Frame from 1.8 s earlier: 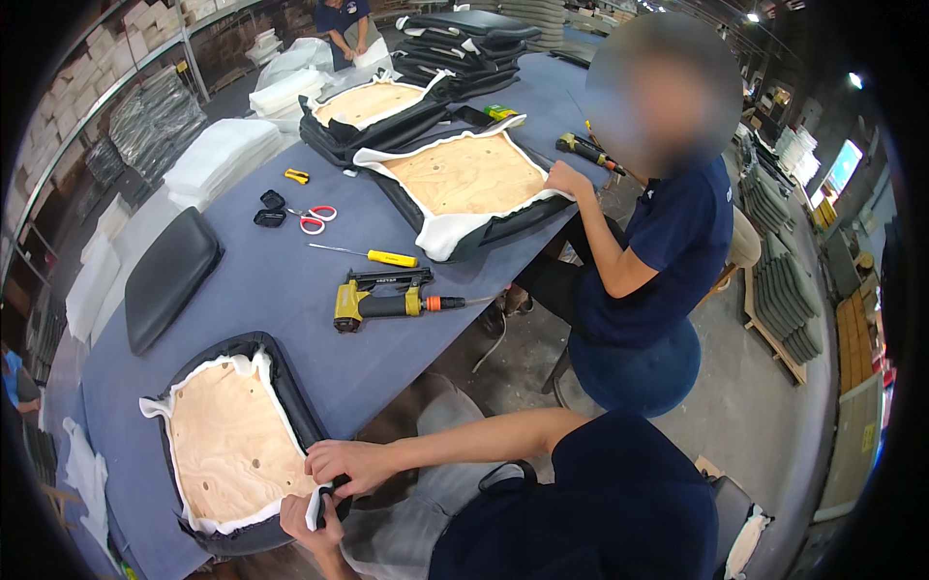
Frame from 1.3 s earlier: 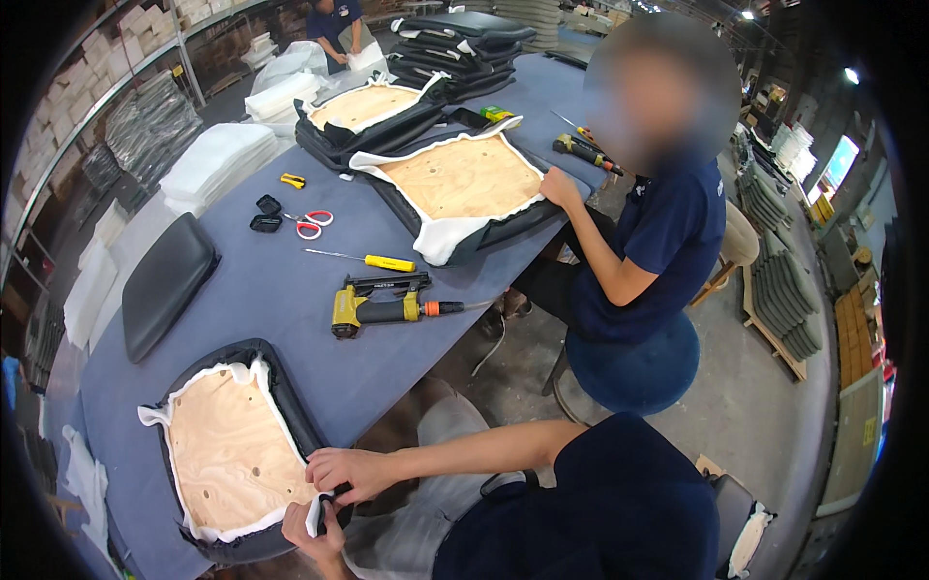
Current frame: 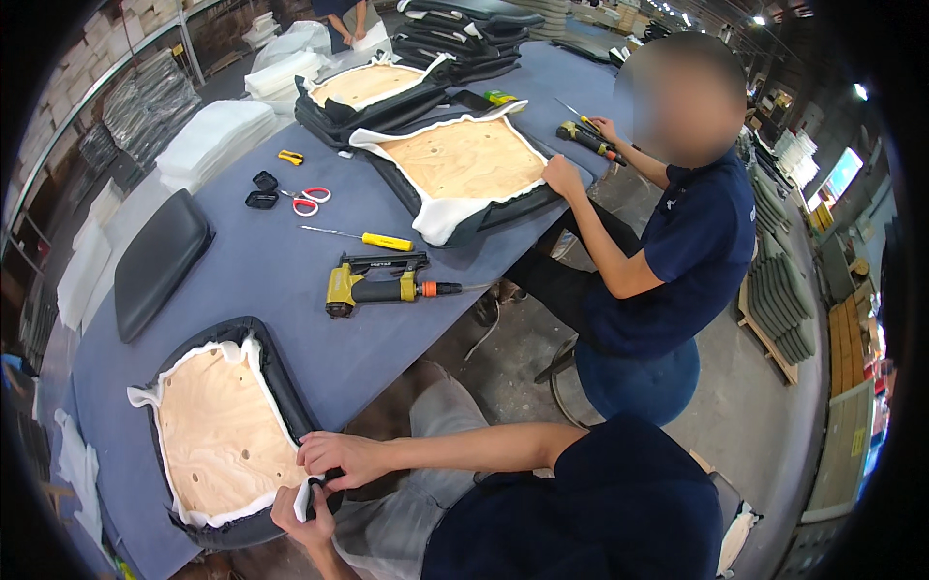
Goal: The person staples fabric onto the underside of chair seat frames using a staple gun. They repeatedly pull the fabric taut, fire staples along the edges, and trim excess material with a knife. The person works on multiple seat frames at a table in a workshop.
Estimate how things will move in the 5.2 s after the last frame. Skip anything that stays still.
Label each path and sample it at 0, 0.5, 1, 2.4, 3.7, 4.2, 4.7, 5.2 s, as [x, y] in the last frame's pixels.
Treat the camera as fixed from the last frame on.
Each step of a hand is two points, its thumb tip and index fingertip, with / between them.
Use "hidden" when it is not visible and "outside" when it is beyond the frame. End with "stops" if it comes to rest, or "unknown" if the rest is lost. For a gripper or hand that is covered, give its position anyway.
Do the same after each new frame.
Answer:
black padded seat with plywood base: [224, 432] [224, 435] [221, 423] [225, 415] [212, 417] [207, 422] [225, 417] [230, 421]
yellow and black pneumatic staple gun: [373, 284] [373, 284] [373, 284] [368, 285] [362, 445] [393, 439] [409, 425] [370, 445]
left hand: [315, 488]/[311, 490] [322, 492]/[310, 491] [319, 457]/[306, 452] [324, 433]/[312, 432] [312, 440]/[300, 423] [309, 462]/[285, 450] [323, 438]/[303, 420] [315, 426]/[307, 430]
right hand: [331, 494]/[327, 479] [338, 495]/[327, 485] [322, 448]/[307, 441] [363, 315]/[347, 279] [384, 471]/[360, 438] [396, 456]/[383, 436] [405, 452]/[399, 432] [379, 469]/[369, 451]

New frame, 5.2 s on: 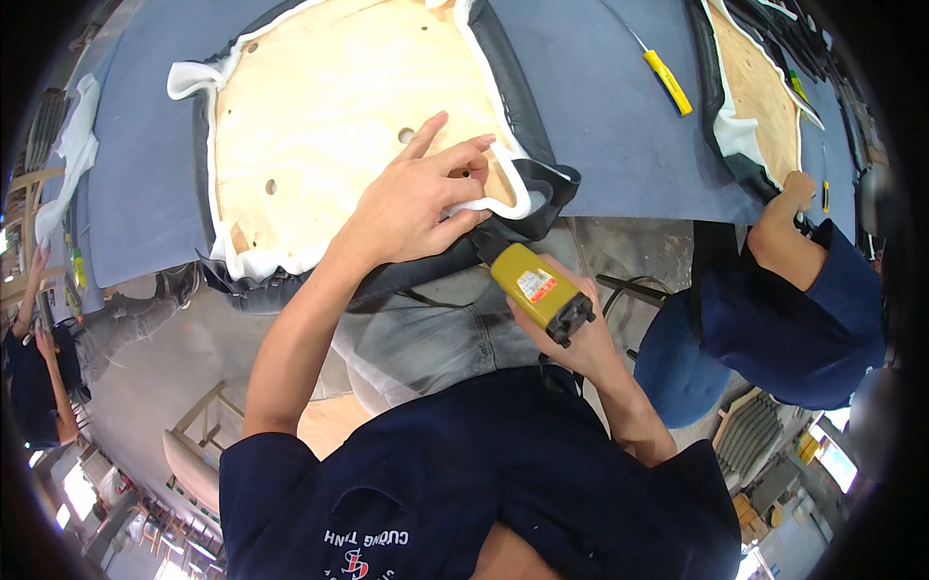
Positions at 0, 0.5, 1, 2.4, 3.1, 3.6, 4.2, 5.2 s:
yellow and black pneumatic staple gun: [536, 286] [562, 308] [544, 273] [525, 283] [565, 309] [535, 275] [552, 317] [495, 299]
left hand: [483, 212]/[464, 207] [487, 206]/[473, 187] [478, 202]/[464, 191] [472, 224]/[449, 216] [486, 218]/[462, 208] [483, 214]/[467, 204] [475, 244]/[460, 216] [462, 241]/[454, 220]
right hand: [512, 308]/[516, 281] [536, 317]/[546, 293] [529, 289]/[533, 262] [513, 311]/[511, 280] [540, 321]/[547, 298] [526, 304]/[529, 272] [542, 339]/[549, 299] [506, 324]/[514, 281]

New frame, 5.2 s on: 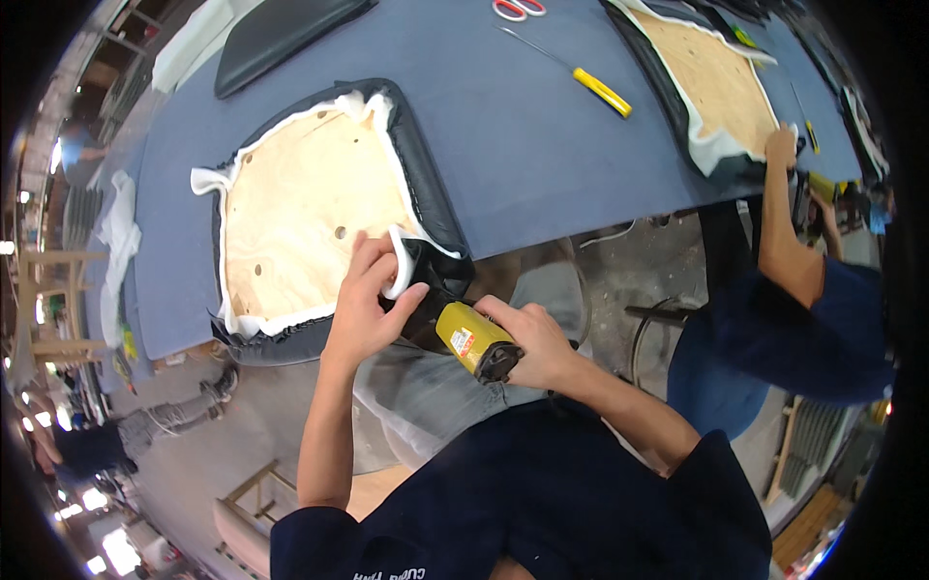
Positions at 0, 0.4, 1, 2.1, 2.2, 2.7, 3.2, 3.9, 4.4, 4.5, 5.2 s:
black padded seat with plywood base: [316, 217] [319, 219] [325, 219] [319, 188] [320, 167] [337, 166] [335, 161] [338, 162] [336, 161] [332, 162] [305, 167]
yellow and black pneumatic staple gun: [470, 339] [522, 355] [493, 353] [550, 153] stops
long screwdriver with yellow and blue handle: [576, 72] [576, 72] [576, 72] [576, 72] [577, 70] [537, 284] [502, 315] [488, 333] [494, 318] [491, 317] [559, 244]
left hand: [418, 288]/[408, 272] [428, 269]/[400, 241] [411, 285]/[405, 262] [241, 269]/[213, 267] [223, 226]/[198, 230] [238, 205]/[201, 207] [236, 206]/[202, 209] [241, 207]/[208, 205] [242, 207]/[207, 205] [240, 209]/[206, 207] [368, 288]/[362, 280]
right hand: [481, 361]/[478, 318] [518, 372]/[513, 330] [493, 369]/[484, 328] [571, 109]/[584, 79] [585, 92]/[598, 74] [590, 326]/[579, 273] [569, 355]/[538, 313] [523, 359]/[505, 362] [514, 314]/[523, 356] [514, 319]/[522, 354] [601, 274]/[592, 281]

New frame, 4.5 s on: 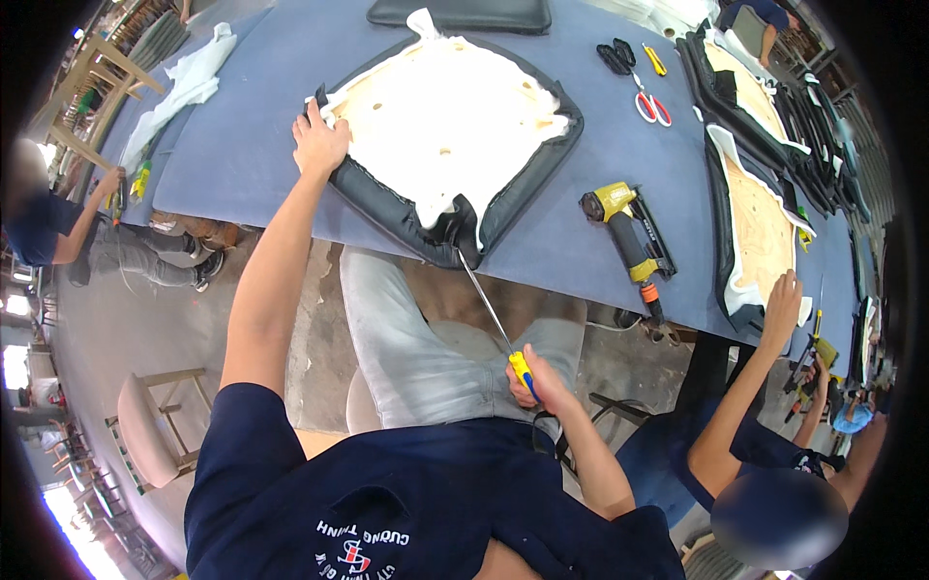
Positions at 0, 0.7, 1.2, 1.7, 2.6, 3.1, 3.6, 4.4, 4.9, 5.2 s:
black padded seat with plywood base: [443, 136] [453, 126] [454, 119] [469, 121] [443, 144] [433, 152] [429, 158] [443, 152] [434, 158] [430, 159]
yellow and black pneumatic staple gun: [627, 235] [627, 235] [627, 235] [627, 235] [643, 283] [496, 371] [471, 363] [514, 375] [521, 375] [501, 365]
long screwdriver with yellow and blue handle: [507, 336] [599, 306] [631, 239] [672, 218] [667, 192] stops
left hand: [343, 121]/[312, 100] [439, 254]/[442, 243] [424, 246]/[425, 240] [448, 274]/[471, 220] [450, 272]/[452, 253] [456, 269]/[441, 265] [459, 263]/[449, 259] [443, 277]/[448, 266] [447, 296]/[434, 285] [450, 285]/[430, 281]
right hand: [526, 348]/[515, 381] [614, 344]/[603, 347] [641, 277]/[612, 282] [660, 243]/[672, 234] [622, 299]/[626, 285] [481, 380]/[497, 347] [459, 374]/[475, 333] [504, 394]/[515, 359] [511, 392]/[522, 354] [487, 383]/[500, 340]

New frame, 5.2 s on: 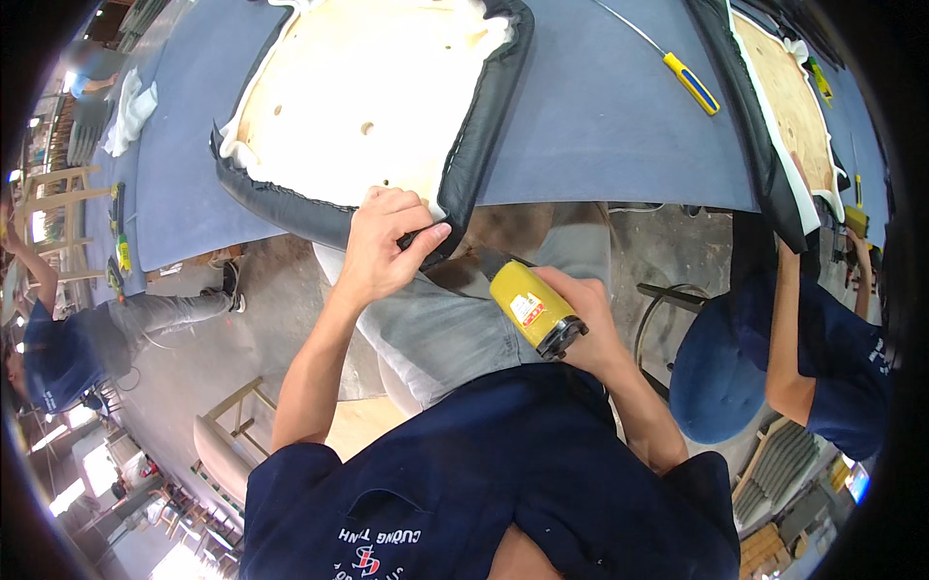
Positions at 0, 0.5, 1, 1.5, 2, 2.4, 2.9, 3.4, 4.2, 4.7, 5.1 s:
black padded seat with plywood base: [369, 104] [368, 108] [348, 96] [348, 105] [354, 105] [354, 118] [356, 117] [353, 120] [342, 114] [348, 123] [342, 116]
yellow and black pneumatic staple gun: [531, 304] [495, 298] [525, 252] [516, 270] [508, 256] [554, 277] [554, 276] [509, 273] [506, 262] [499, 256] [492, 256]
left hand: [445, 232]/[422, 235] [447, 227]/[433, 224] [436, 197]/[414, 172] [431, 194]/[420, 188] [437, 199]/[425, 191] [410, 207]/[403, 205] [434, 213]/[416, 213] [424, 215]/[405, 220] [422, 201]/[411, 199] [429, 206]/[421, 205] [403, 221]/[396, 220]
right hand: [521, 327]/[522, 277] [493, 315]/[489, 272] [501, 278]/[505, 246] [496, 283]/[499, 261] [491, 280]/[491, 252] [534, 299]/[542, 272] [533, 292]/[543, 272] [501, 297]/[490, 255] [502, 287]/[496, 253] [492, 281]/[490, 252] [500, 284]/[490, 251]

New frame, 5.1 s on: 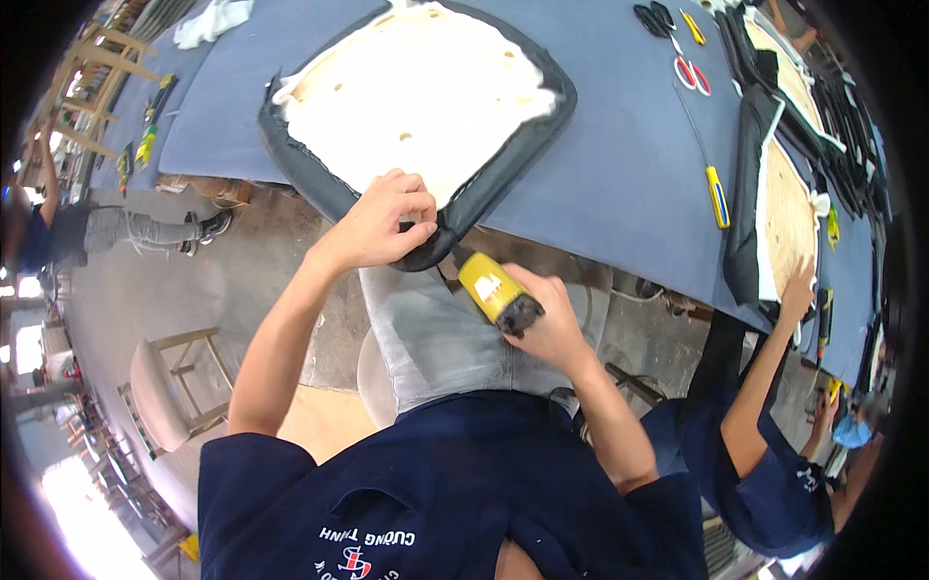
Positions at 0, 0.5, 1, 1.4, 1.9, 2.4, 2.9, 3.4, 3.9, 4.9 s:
yellow and black pneumatic staple gun: [495, 290] [515, 274] [501, 265] [489, 270] [524, 348] [607, 322] [580, 316] [527, 240] [543, 253] [519, 236]
left hand: [428, 229]/[422, 226] [436, 221]/[426, 215] [438, 219]/[428, 217] [439, 216]/[429, 212] [512, 348]/[506, 291] [515, 326]/[520, 302] [499, 298]/[511, 308] [491, 277]/[494, 305] [496, 271]/[502, 302] [493, 275]/[489, 306]
right hand: [494, 317]/[496, 284] [494, 294]/[502, 269] [478, 286]/[490, 261] [474, 293]/[485, 267] [490, 361]/[506, 329] [597, 331]/[602, 293] [557, 314]/[562, 300] [697, 293]/[715, 279] [817, 258]/[811, 249] [719, 204]/[741, 200]

